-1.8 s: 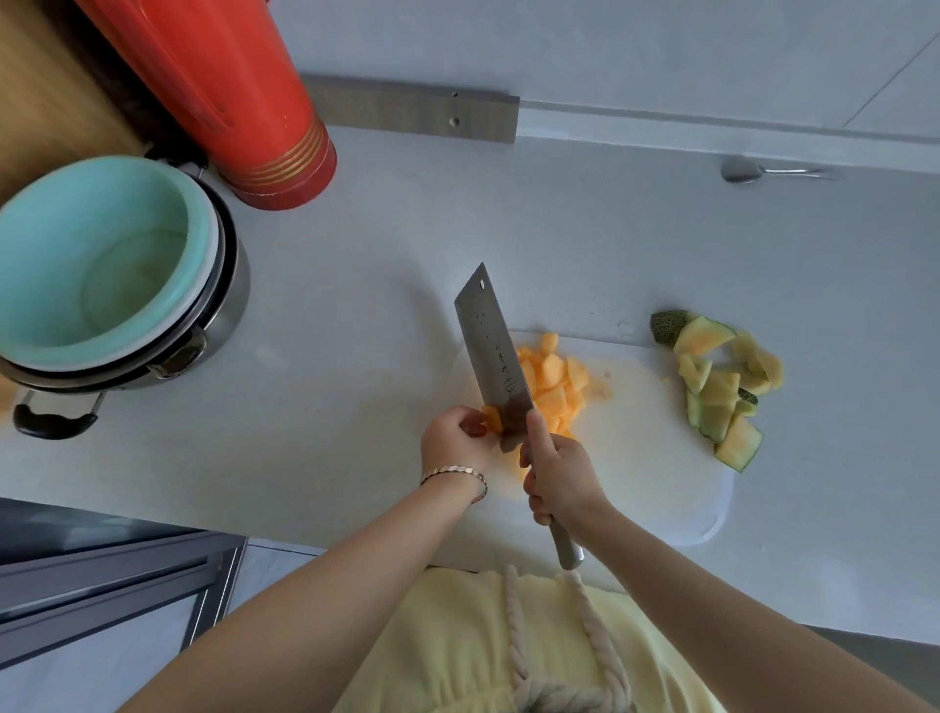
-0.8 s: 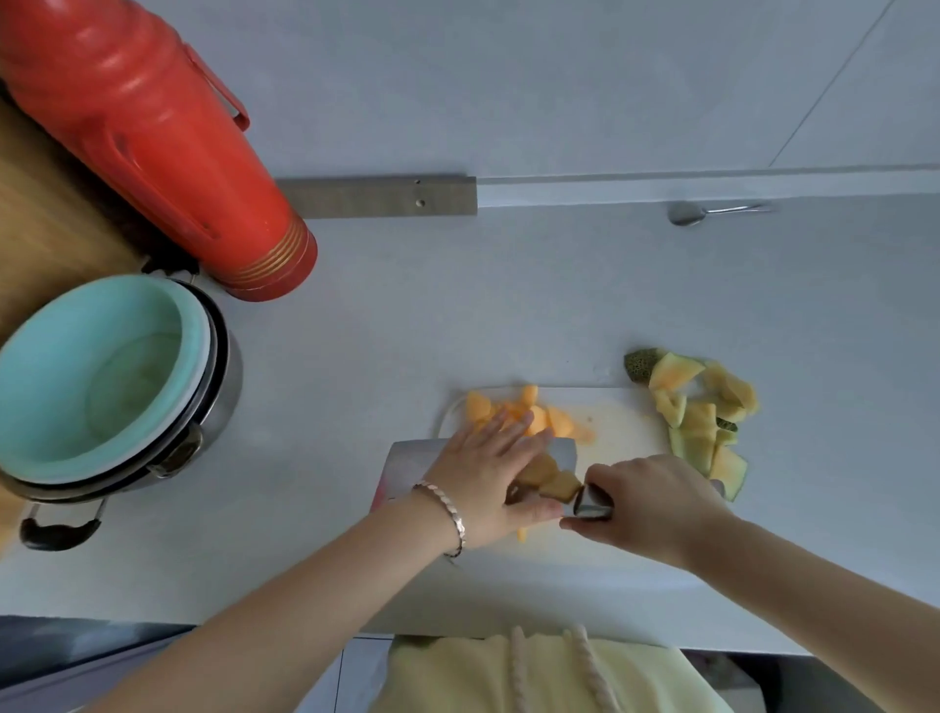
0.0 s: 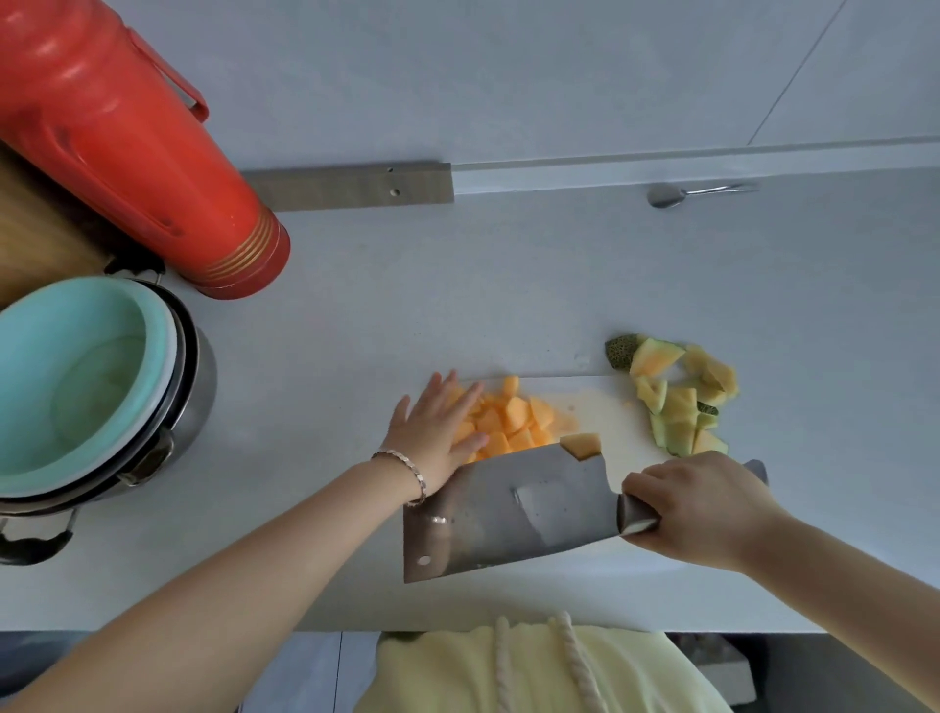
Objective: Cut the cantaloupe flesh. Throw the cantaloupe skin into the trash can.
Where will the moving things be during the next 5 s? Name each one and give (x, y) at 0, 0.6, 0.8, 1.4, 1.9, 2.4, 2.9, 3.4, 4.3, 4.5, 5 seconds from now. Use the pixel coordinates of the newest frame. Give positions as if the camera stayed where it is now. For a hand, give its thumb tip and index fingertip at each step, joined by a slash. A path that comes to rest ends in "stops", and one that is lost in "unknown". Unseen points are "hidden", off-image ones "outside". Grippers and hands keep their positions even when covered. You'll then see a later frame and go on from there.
steel cleaver: (514, 509) (501, 482) (546, 401) (664, 344) (851, 425) (758, 396) (760, 405) (779, 403) (778, 425) (771, 428) (784, 423)
pile of cantaloupe rinds: (677, 393) (677, 393) (677, 393) (677, 393) (687, 398) (684, 401) (701, 414) (728, 411) (736, 416) (741, 415) (791, 409)
diced orange cantaloupe flesh: (504, 422) (519, 437) stops
left hand: (484, 431)/(477, 380) (498, 383)/(501, 350) (419, 310)/(431, 273) (535, 394)/(553, 362) (622, 397)/(656, 323) (643, 403)/(642, 340) (664, 403)/(655, 360) (708, 398)/(707, 350) (691, 475)/(686, 403) (727, 468)/(695, 414) (776, 466)/(727, 398)
right hand: (640, 509)/(669, 520) (585, 514)/(642, 506) (603, 450)/(637, 500) (674, 453)/(694, 489) (861, 502)/(854, 514) (787, 456)/(785, 462) (802, 469)/(799, 472) (818, 462)/(814, 470) (823, 488)/(819, 490) (812, 493)/(808, 495) (822, 488)/(816, 492)

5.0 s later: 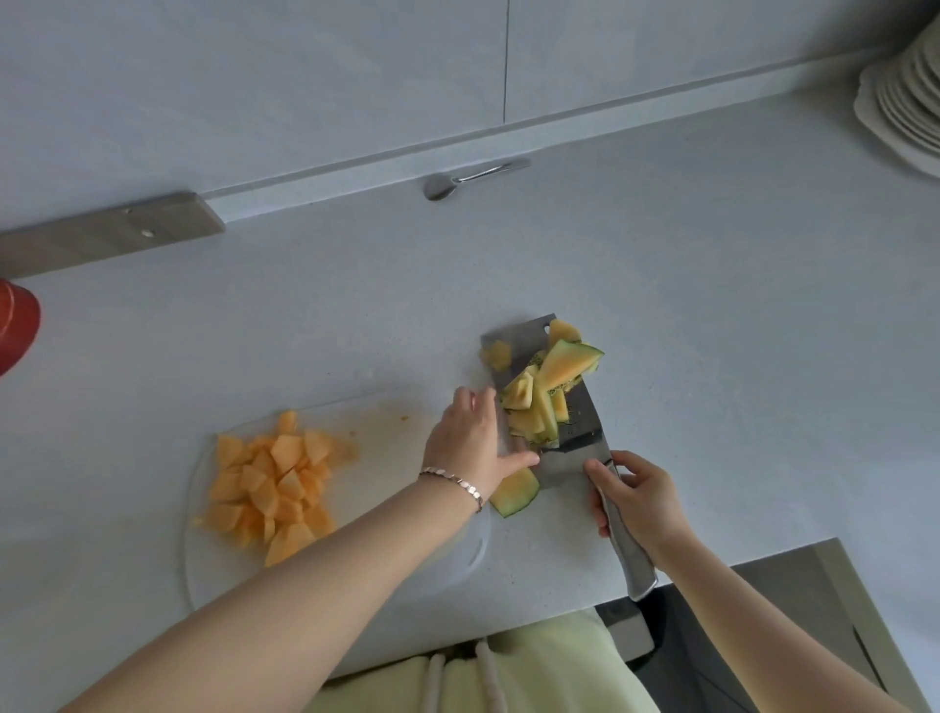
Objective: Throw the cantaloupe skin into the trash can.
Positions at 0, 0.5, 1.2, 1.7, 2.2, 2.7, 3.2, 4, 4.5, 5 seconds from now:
steel cleaver: (548, 403) (540, 410) (540, 417) (540, 416) (541, 415) (540, 416) (543, 419) (731, 712) outside outside
pile of cantaloupe rinds: (546, 388) (536, 391) (531, 406) (533, 404) (539, 402) (536, 401) (536, 403) outside outside outside
left hand: (534, 450)/(491, 390) (527, 481)/(516, 460) (401, 414)/(407, 413) (388, 417)/(400, 401) (494, 397)/(502, 389) (459, 407)/(461, 376) (483, 410)/(491, 383) (711, 664)/(743, 600) outside outside
right hand: (585, 460)/(582, 466) (579, 466)/(579, 468) (576, 470)/(574, 472) (577, 471)/(576, 473) (577, 471)/(575, 475) (577, 471)/(577, 476) (581, 479)/(580, 481) outside outside outside

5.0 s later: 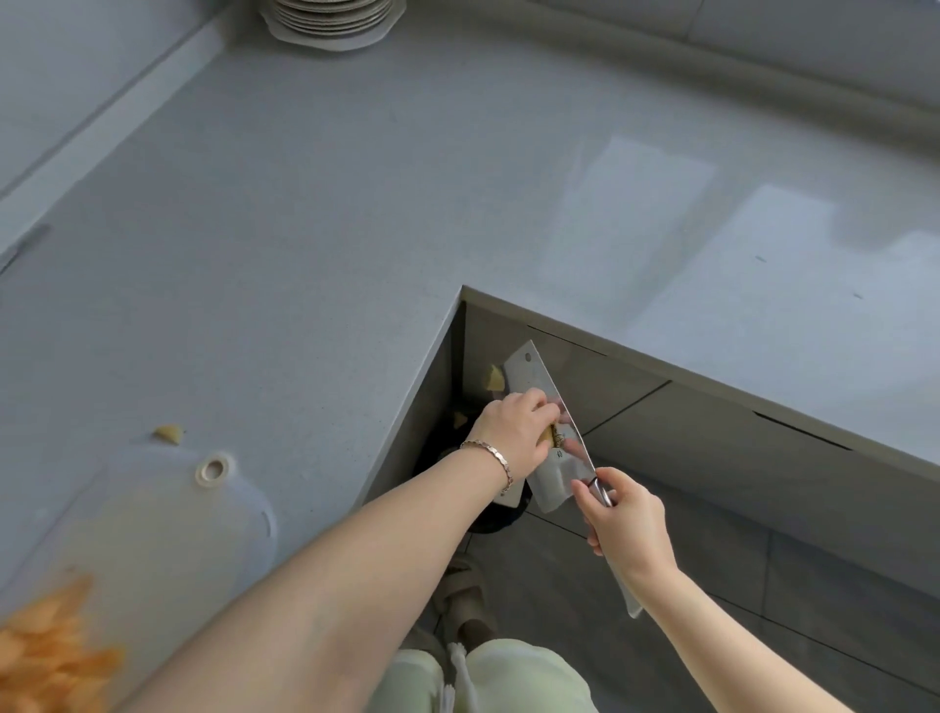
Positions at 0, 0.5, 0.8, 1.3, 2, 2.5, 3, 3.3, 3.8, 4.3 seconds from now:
steel cleaver: (551, 429) (548, 418) (533, 406) (502, 388) (351, 370) (334, 375) (389, 369) (452, 329) (345, 344) (83, 513)
left hand: (550, 433)/(552, 411) (494, 404)/(502, 338) (475, 424)/(485, 393) (468, 476)/(479, 397) (187, 430)/(191, 398) (152, 435)/(164, 417) (153, 427)/(164, 404) (373, 413)/(378, 408) (246, 420)/(255, 433) outside
right hand: (575, 481)/(576, 482) (588, 472)/(590, 483) (581, 463)/(584, 477) (538, 440)/(543, 449) (408, 419)/(415, 420) (389, 424)/(392, 426) (433, 417)/(438, 422) (490, 385)/(494, 397) (396, 417)/(409, 390) (173, 542)/(183, 523)

